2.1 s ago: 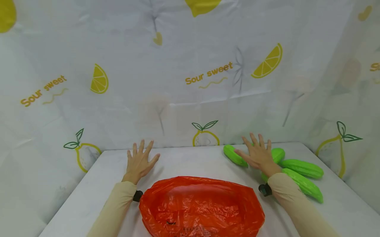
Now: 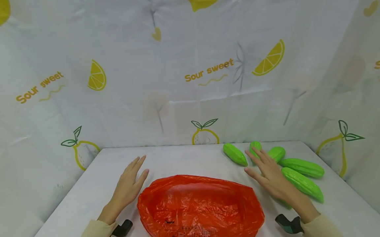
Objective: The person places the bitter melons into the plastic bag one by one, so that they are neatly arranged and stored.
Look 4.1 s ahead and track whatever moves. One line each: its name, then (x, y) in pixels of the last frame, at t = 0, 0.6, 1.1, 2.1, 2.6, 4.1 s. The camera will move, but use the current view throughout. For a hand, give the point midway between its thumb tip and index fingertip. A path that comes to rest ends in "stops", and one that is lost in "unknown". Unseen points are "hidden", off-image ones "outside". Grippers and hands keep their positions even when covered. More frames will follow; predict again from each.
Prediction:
left hand: (150, 164) (148, 172) (158, 186) (166, 197) stops
right hand: (251, 160) (245, 174) (240, 183) (240, 184) (241, 184) (269, 174)

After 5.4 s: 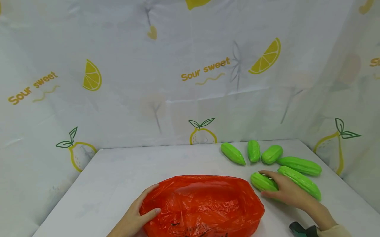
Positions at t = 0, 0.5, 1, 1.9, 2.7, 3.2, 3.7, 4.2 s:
green bitter melon: (265, 184) (263, 178) (259, 175) (256, 174) (249, 181) (240, 186) (234, 188) (219, 189)
right hand: (264, 185) (262, 178) (258, 173) (255, 174) (247, 182) (239, 187) (235, 189) (219, 188)

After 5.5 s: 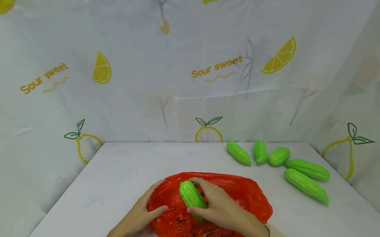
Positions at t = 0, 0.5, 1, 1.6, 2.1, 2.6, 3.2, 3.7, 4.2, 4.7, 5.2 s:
green bitter melon: (193, 199) (187, 204) (181, 208) (174, 210) stops
right hand: (192, 196) (186, 197) (182, 197) (179, 210) (179, 211) (186, 205) (198, 200) (207, 201) (221, 196) (240, 180) (255, 171)

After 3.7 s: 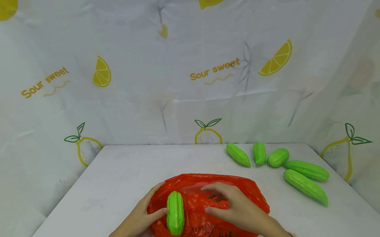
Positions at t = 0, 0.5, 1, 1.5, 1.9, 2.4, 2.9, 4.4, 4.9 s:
right hand: (206, 201) (219, 197) (239, 181) (253, 171) (264, 166) (270, 165) (276, 170) (294, 175) (298, 178)

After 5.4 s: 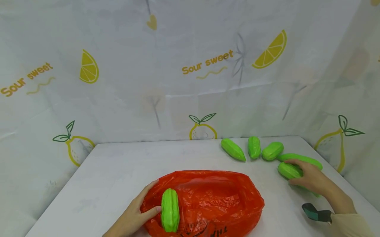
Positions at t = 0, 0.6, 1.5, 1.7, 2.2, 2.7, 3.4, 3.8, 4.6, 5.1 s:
green bitter melon with pointed tip: (298, 178) (291, 179) (278, 175) (276, 174) (272, 174) (268, 172) (262, 173) (259, 175) (251, 173) (240, 176)
right hand: (293, 172) (286, 172) (271, 170) (270, 170) (266, 169) (263, 168) (257, 169) (254, 171) (250, 167) (241, 170)

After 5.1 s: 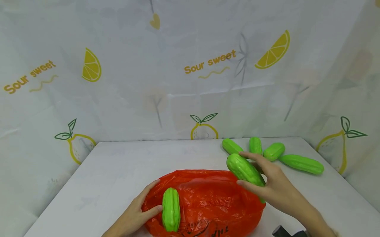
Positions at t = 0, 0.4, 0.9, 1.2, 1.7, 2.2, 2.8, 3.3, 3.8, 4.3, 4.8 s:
green bitter melon with pointed tip: (246, 174) (237, 178) (225, 184) (216, 184) (203, 186) (196, 190) (191, 200) (190, 206) (192, 206) (189, 207) (186, 209)
right hand: (242, 170) (234, 175) (221, 181) (212, 181) (200, 185) (193, 188) (189, 188) (189, 194) (195, 204) (192, 205) (190, 211)

